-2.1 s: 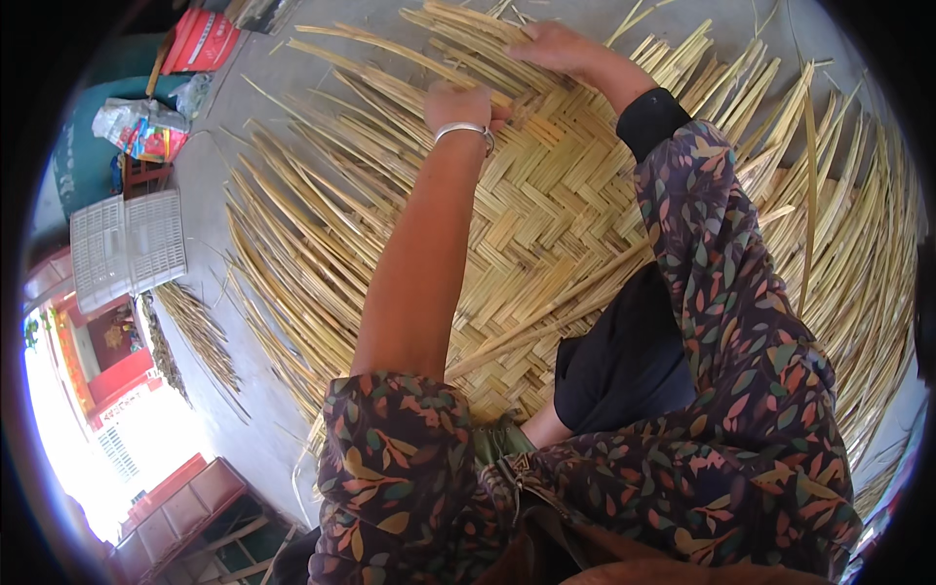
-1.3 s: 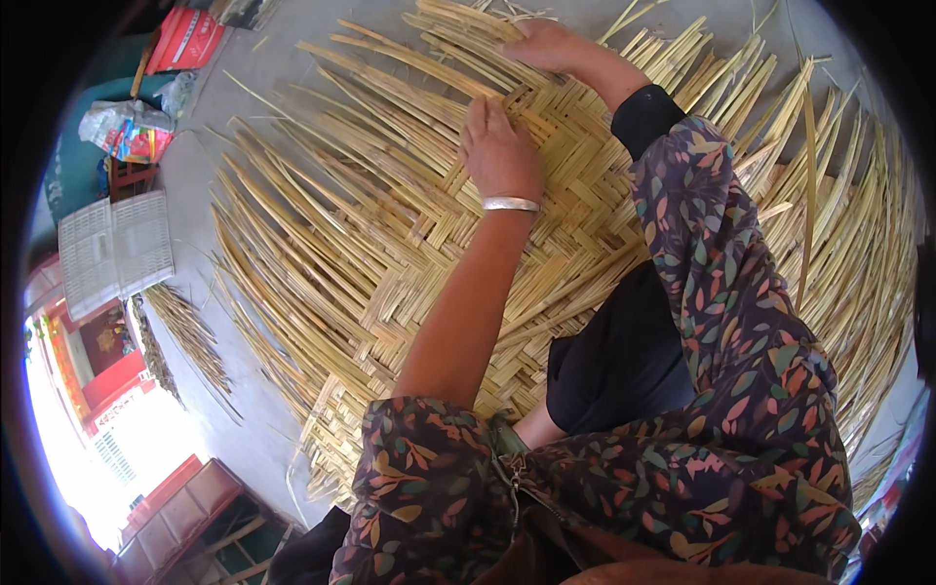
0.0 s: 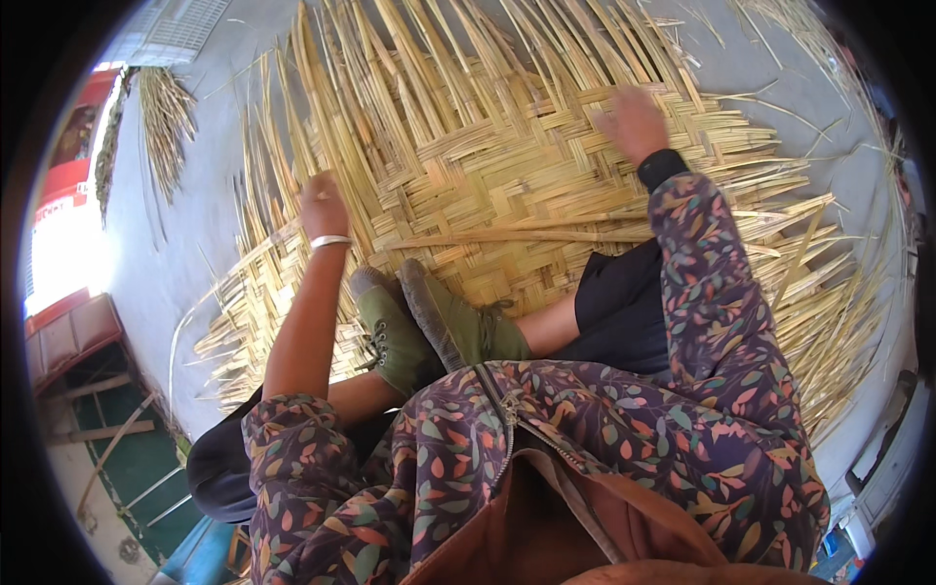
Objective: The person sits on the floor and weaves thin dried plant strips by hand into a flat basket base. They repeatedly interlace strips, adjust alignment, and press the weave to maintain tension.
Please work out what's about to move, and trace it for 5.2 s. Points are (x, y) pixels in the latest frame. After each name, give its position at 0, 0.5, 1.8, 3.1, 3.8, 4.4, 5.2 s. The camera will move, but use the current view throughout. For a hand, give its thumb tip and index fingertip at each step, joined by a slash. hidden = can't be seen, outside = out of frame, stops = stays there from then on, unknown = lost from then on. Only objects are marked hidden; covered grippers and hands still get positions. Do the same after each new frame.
long dried reed strip: (278, 240) (279, 237) (232, 307) (279, 309) (270, 370) (301, 270) (269, 280)
left hand: (329, 179)/(326, 172) (265, 241)/(275, 241) (206, 305)/(207, 299) (313, 291)/(309, 255) (125, 270)/(129, 256) (225, 279)/(232, 272) (287, 184)/(298, 183)
right hand: (598, 115)/(613, 93) (555, 131)/(568, 92) (603, 142)/(604, 113) (314, 149)/(309, 25) (401, 154)/(379, 166) (352, 201)/(355, 191) (330, 222)/(334, 216)

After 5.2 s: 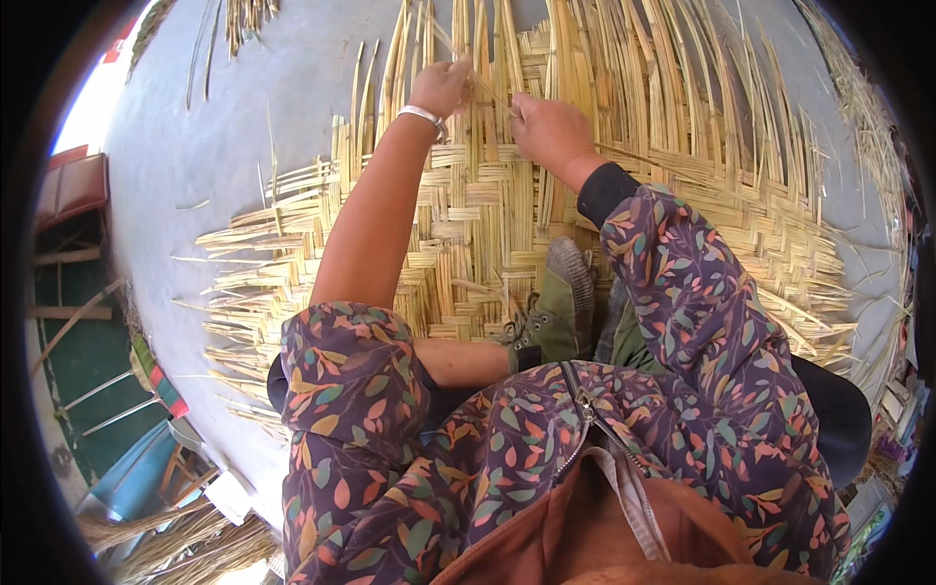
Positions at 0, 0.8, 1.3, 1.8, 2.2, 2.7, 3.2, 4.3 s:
long dried reed strip: (518, 114) (517, 118) (519, 120) (523, 117) (507, 124) (508, 136) (511, 137) (459, 128)
left hand: (472, 65)/(464, 76) (465, 94)/(457, 86) (495, 112)/(473, 113) (501, 106)/(485, 106) (486, 100)/(492, 89) (450, 136)/(450, 128) (465, 125)/(440, 127) (392, 105)/(390, 108)
right hand: (521, 120)/(523, 118) (513, 117)/(524, 119) (514, 120)/(524, 119) (515, 115)/(532, 119) (511, 127)/(516, 124) (530, 141)/(518, 126) (533, 157)/(520, 137) (463, 132)/(471, 128)

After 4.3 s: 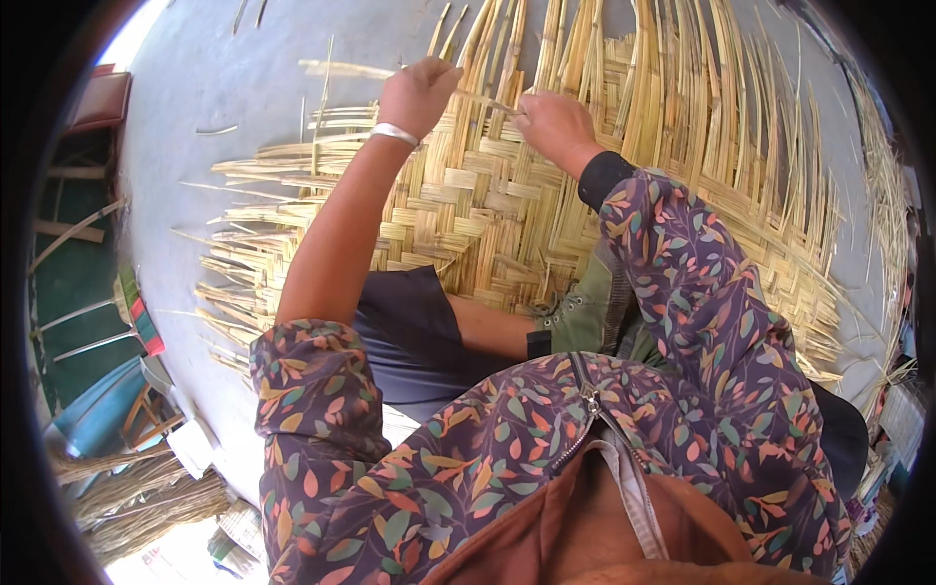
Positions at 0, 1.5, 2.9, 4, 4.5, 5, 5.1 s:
long dried reed strip: (518, 114) (546, 113) (550, 128) (477, 94) (456, 95) stops
left hand: (456, 76)/(451, 78) (528, 84)/(525, 79) (481, 101)/(463, 94) (379, 101)/(388, 107) (376, 84)/(383, 87) (403, 81)/(413, 87) (406, 81)/(415, 85)
right hand: (520, 118)/(528, 117) (545, 122)/(545, 116) (557, 130)/(550, 122) (485, 92)/(490, 92) (460, 107)/(480, 97) stops

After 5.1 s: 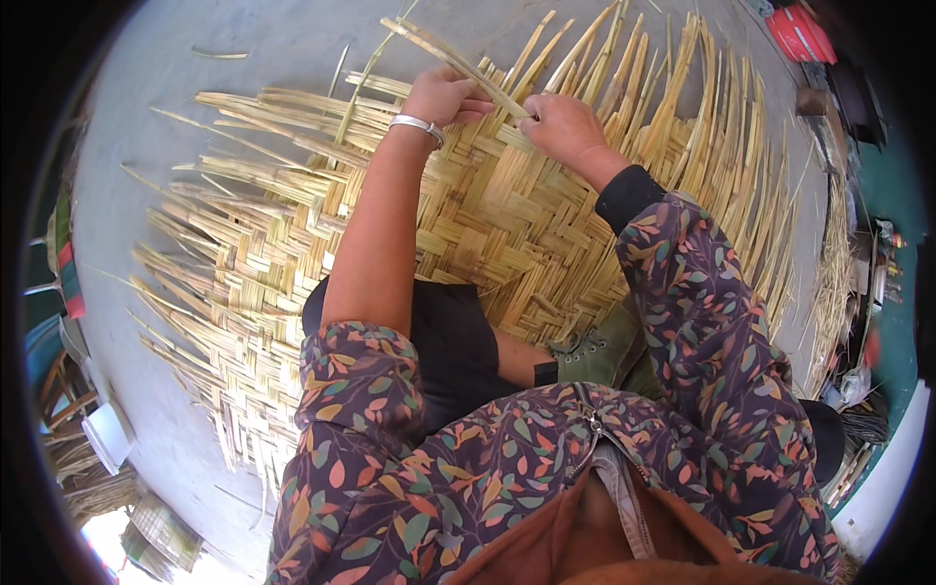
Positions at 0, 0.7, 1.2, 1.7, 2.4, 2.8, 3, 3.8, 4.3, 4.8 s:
long dried reed strip: (524, 114) (547, 104) (549, 110) (558, 115) (531, 119) (530, 124) (519, 129) (480, 126) stops
left hand: (475, 76)/(478, 84) (500, 89)/(508, 89) (507, 95)/(502, 91) (523, 111)/(509, 99) (491, 80)/(494, 71) (479, 70)/(480, 59) (465, 86)/(466, 80) (415, 125)/(420, 119) (450, 120)/(425, 115) (440, 132)/(417, 126)
right hand: (520, 120)/(532, 118) (539, 106)/(550, 114) (540, 109)/(554, 114) (549, 112)/(550, 123) (527, 127)/(522, 118) (527, 125)/(519, 118) (527, 127)/(523, 118) (497, 145)/(485, 140) (497, 145)/(488, 140) (494, 160)/(482, 149)

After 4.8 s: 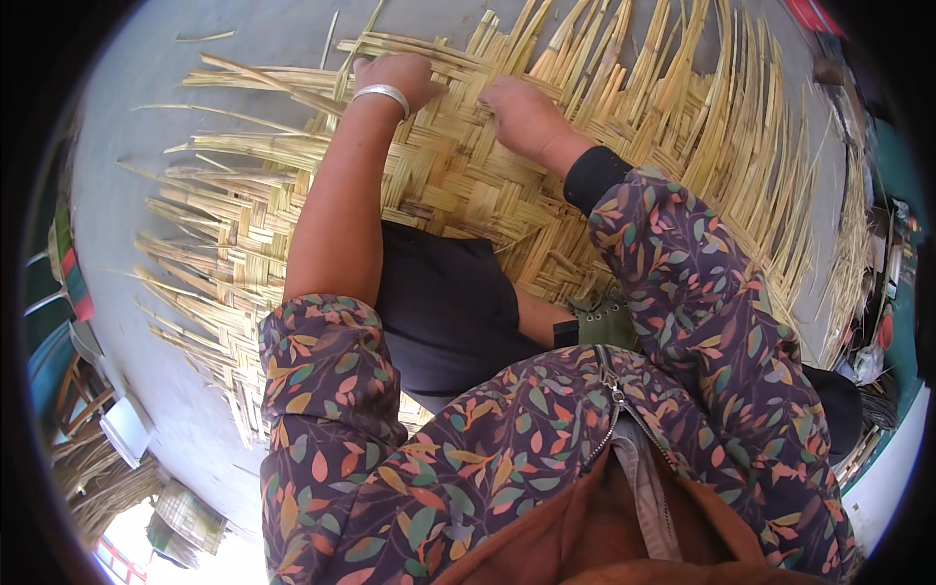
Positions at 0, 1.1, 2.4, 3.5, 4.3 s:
long dried reed strip: (486, 80) (513, 82) (585, 127) (696, 199) (663, 154)
left hand: (442, 88)/(417, 83) (441, 81)/(442, 85) (512, 123)/(508, 80) (549, 155)/(551, 129) (554, 80)/(554, 78)
right hand: (501, 114)/(488, 104) (521, 116)/(514, 108) (596, 136)/(588, 129) (714, 225)/(713, 217) (705, 192)/(706, 197)

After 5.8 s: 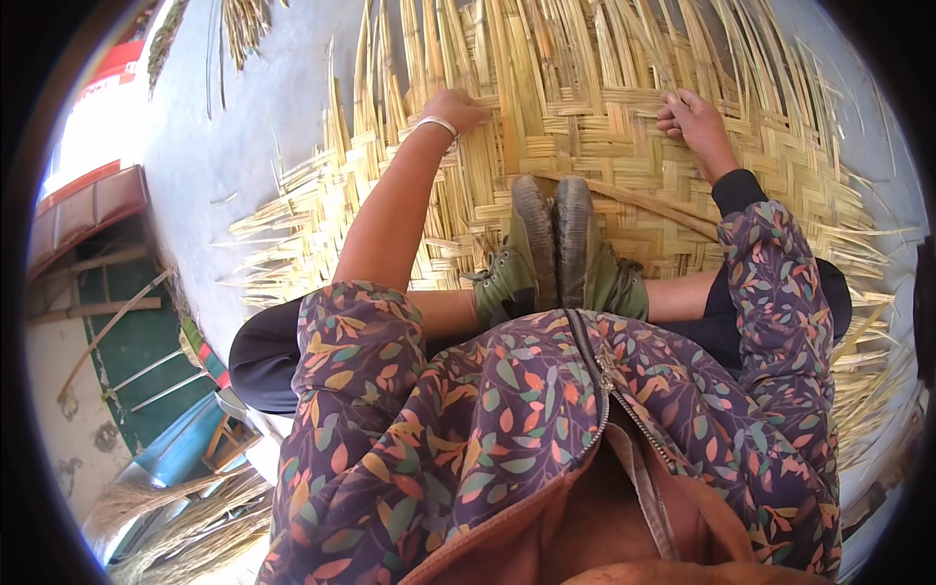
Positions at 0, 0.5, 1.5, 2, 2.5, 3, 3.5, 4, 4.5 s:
long dried reed strip: (673, 99) (665, 95) (661, 94) (666, 98) (668, 77) (607, 22) (591, 16) (591, 10) (605, 12)
left hand: (489, 115)/(470, 113) (503, 137)/(480, 124) (488, 68)/(472, 54) (489, 75)/(472, 66) (499, 57)/(492, 53) (524, 27)/(503, 33) (554, 19)/(533, 39) (546, 16)/(534, 28) (560, 7)/(554, 24)
right hand: (669, 96)/(663, 96) (662, 96)/(656, 93) (658, 99)/(652, 100) (664, 103)/(658, 99) (667, 77)/(656, 79) (596, 29)/(588, 32) (582, 24)/(577, 25) (588, 16)/(580, 18) (601, 14)/(591, 19)

